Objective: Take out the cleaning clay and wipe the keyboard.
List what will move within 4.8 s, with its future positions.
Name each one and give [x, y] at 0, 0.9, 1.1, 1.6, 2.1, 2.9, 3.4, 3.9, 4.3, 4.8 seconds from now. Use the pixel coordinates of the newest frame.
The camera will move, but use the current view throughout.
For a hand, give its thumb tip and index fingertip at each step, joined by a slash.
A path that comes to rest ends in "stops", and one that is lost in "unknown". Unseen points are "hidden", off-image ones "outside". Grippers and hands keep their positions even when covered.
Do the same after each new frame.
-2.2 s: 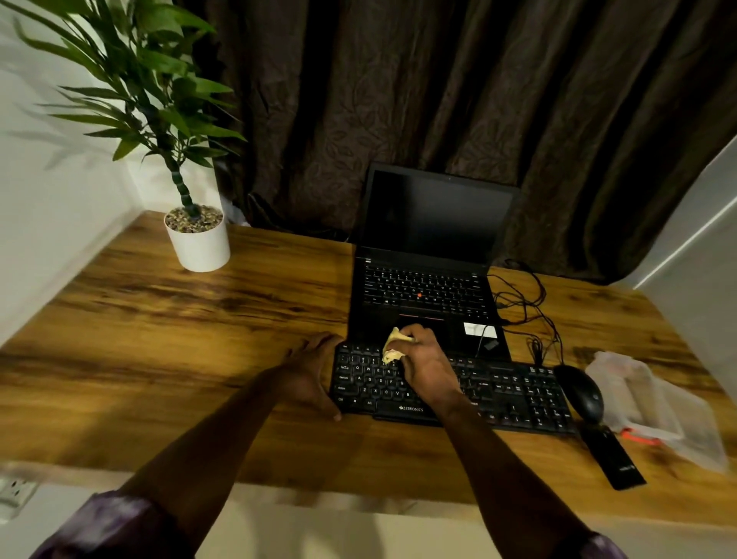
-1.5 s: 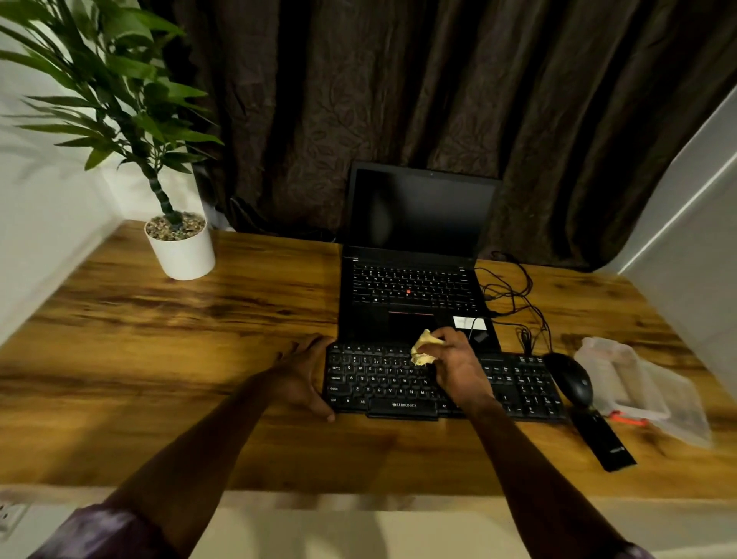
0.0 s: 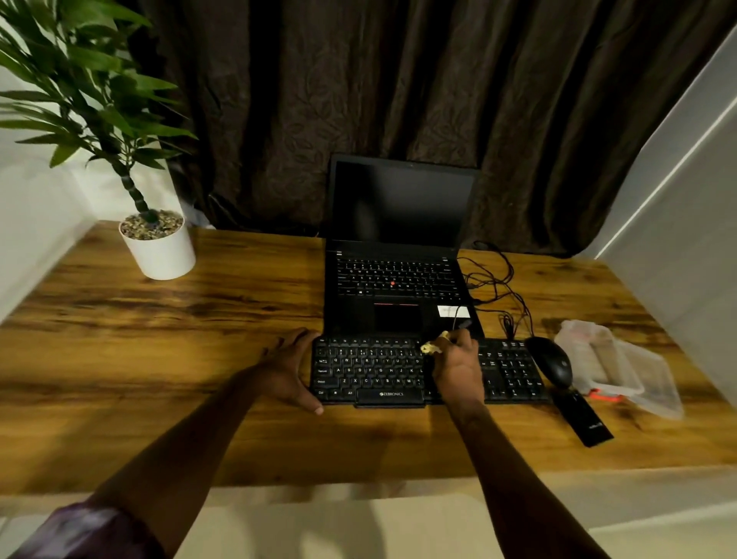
yellow cleaning clay: [434, 345] [433, 347] [407, 344] [397, 343] [381, 345] [331, 344] [330, 344] [339, 349] [359, 352] [361, 354]
right hand: [435, 356]/[433, 344] [456, 362]/[428, 352] [425, 357]/[401, 349] [417, 353]/[391, 347] [399, 353]/[375, 348] [333, 352]/[328, 345] [331, 347]/[318, 331] [339, 348]/[331, 333] [360, 352]/[354, 340] [363, 353]/[357, 345]

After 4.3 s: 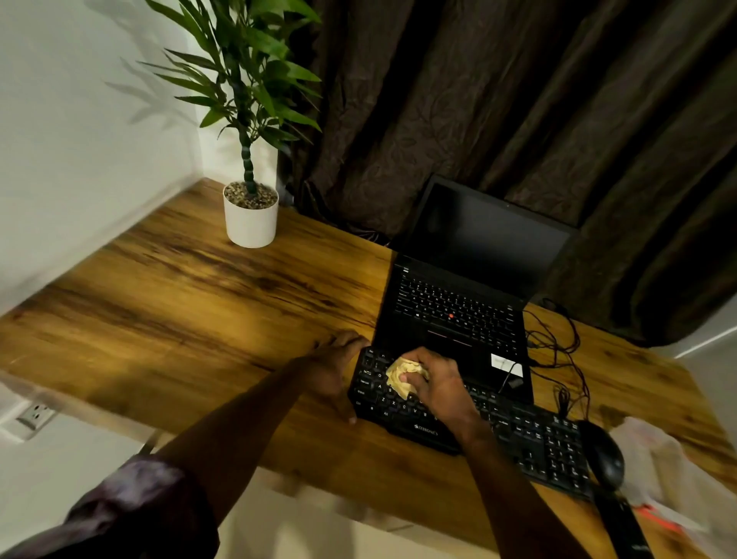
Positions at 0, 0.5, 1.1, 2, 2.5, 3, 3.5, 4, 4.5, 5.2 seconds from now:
yellow cleaning clay: [404, 376] [405, 378] [427, 384] [429, 387] [444, 392] [470, 403] [487, 410] [511, 421] [497, 422] [491, 424]
right hand: [405, 376]/[402, 361] [407, 377]/[404, 368] [428, 382]/[426, 376] [427, 385]/[424, 377] [441, 392]/[439, 383] [475, 403]/[472, 398] [490, 410]/[489, 403] [516, 424]/[517, 418] [498, 421]/[497, 415] [494, 424]/[493, 419]

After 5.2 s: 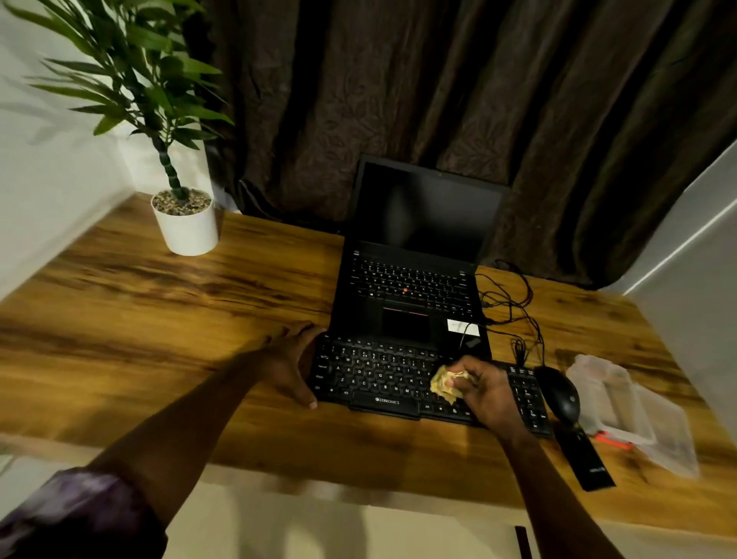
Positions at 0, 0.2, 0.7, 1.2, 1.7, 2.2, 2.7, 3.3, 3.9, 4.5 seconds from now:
yellow cleaning clay: [449, 384] [417, 375] [403, 373] [397, 373] [365, 367] [330, 365] [349, 378] [355, 378] [367, 377] [396, 385]
left hand: [315, 412]/[325, 326] [316, 411]/[325, 325] [314, 407]/[324, 323] [314, 407]/[323, 323] [315, 407]/[323, 323] [316, 406]/[324, 323] [316, 412]/[326, 326] [315, 406]/[324, 323] [318, 412]/[323, 324] [335, 411]/[343, 328]
right hand: [452, 383]/[449, 378] [420, 374]/[413, 370] [407, 372]/[402, 369] [400, 370]/[397, 367] [368, 363]/[363, 357] [330, 362]/[326, 355] [354, 372]/[348, 368] [358, 373]/[351, 369] [368, 373]/[362, 366] [400, 380]/[394, 372]

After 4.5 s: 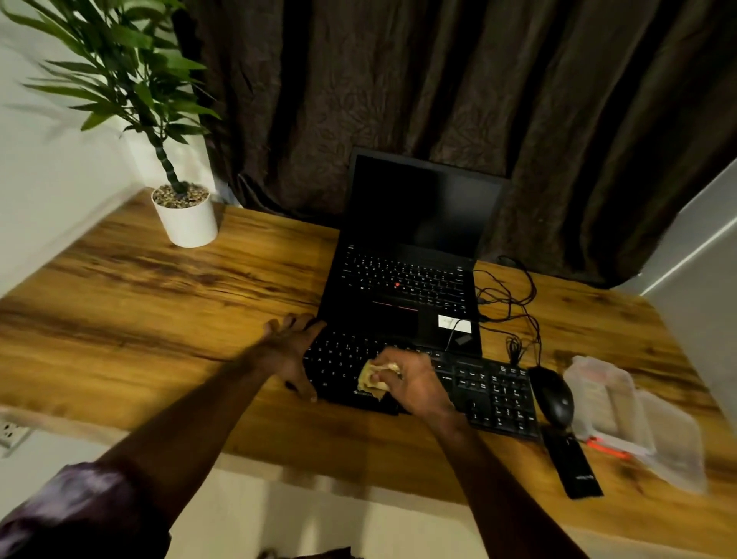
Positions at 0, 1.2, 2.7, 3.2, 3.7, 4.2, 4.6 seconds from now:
yellow cleaning clay: [374, 378] [398, 384] [415, 399] [372, 392] [349, 388] [300, 373] [362, 387]
left hand: [312, 401]/[327, 320] [299, 400]/[312, 310] [299, 403]/[312, 311] [299, 403]/[311, 310] [285, 399]/[297, 317] [277, 390]/[286, 324] [282, 387]/[299, 315]
right hand: [378, 373]/[373, 365] [411, 382]/[400, 378] [427, 398]/[418, 393] [379, 389]/[370, 384] [356, 383]/[347, 377] [300, 369]/[294, 363] [369, 381]/[363, 377]

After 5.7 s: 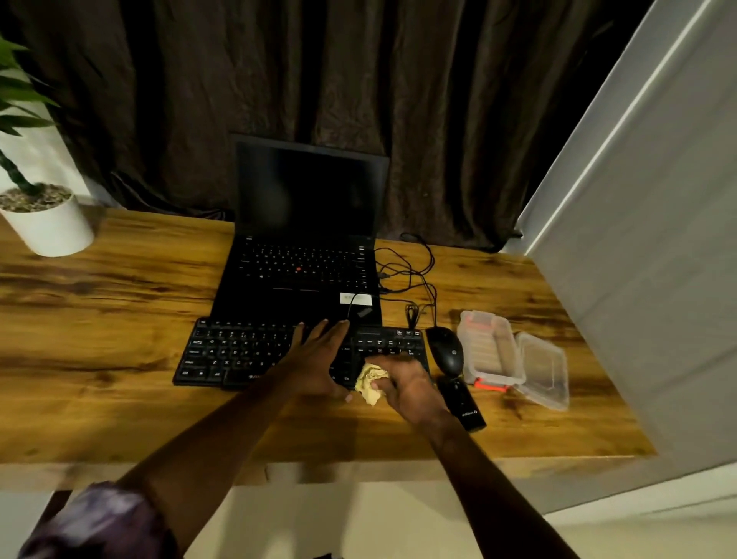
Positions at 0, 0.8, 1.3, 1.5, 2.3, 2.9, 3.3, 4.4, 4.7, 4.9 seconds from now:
yellow cleaning clay: [371, 383] [372, 364] [371, 370] [379, 370] [368, 340] [376, 341] [396, 329] [406, 331] stops
left hand: [353, 398]/[346, 317] [339, 398]/[347, 314] stops
right hand: [374, 382]/[365, 356] [374, 365]/[363, 347] [371, 372]/[360, 352] [376, 371]/[364, 353] [369, 342]/[358, 327] [378, 340]/[368, 326] [400, 331]/[390, 321] [409, 332]/[401, 319] stops

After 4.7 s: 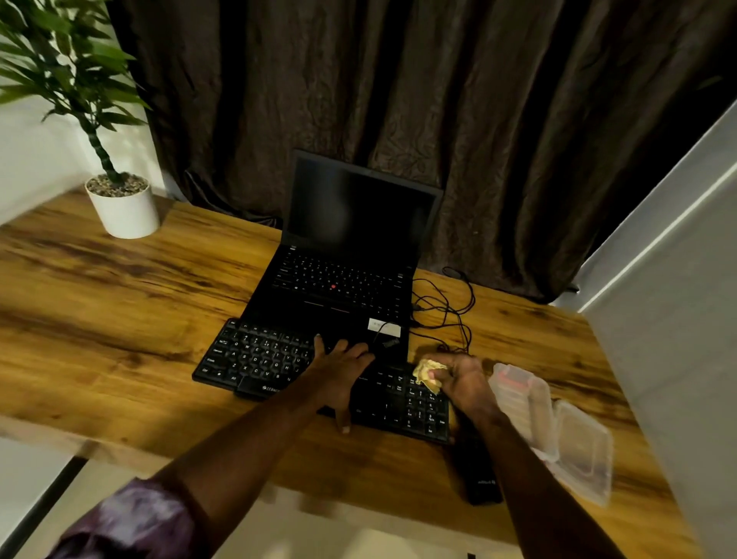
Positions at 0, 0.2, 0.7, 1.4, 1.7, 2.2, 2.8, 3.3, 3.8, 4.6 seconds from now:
yellow cleaning clay: [428, 375] [433, 375] [443, 383] [427, 383] [442, 389] [427, 391] [446, 399] [434, 400] [420, 400] [434, 414]
right hand: [433, 376]/[427, 362] [439, 377]/[430, 362] [449, 386]/[439, 369] [430, 385]/[422, 370] [445, 391]/[437, 374] [430, 393]/[422, 376] [449, 402]/[444, 387] [439, 404]/[430, 385] [425, 402]/[417, 384] [437, 415]/[426, 399]

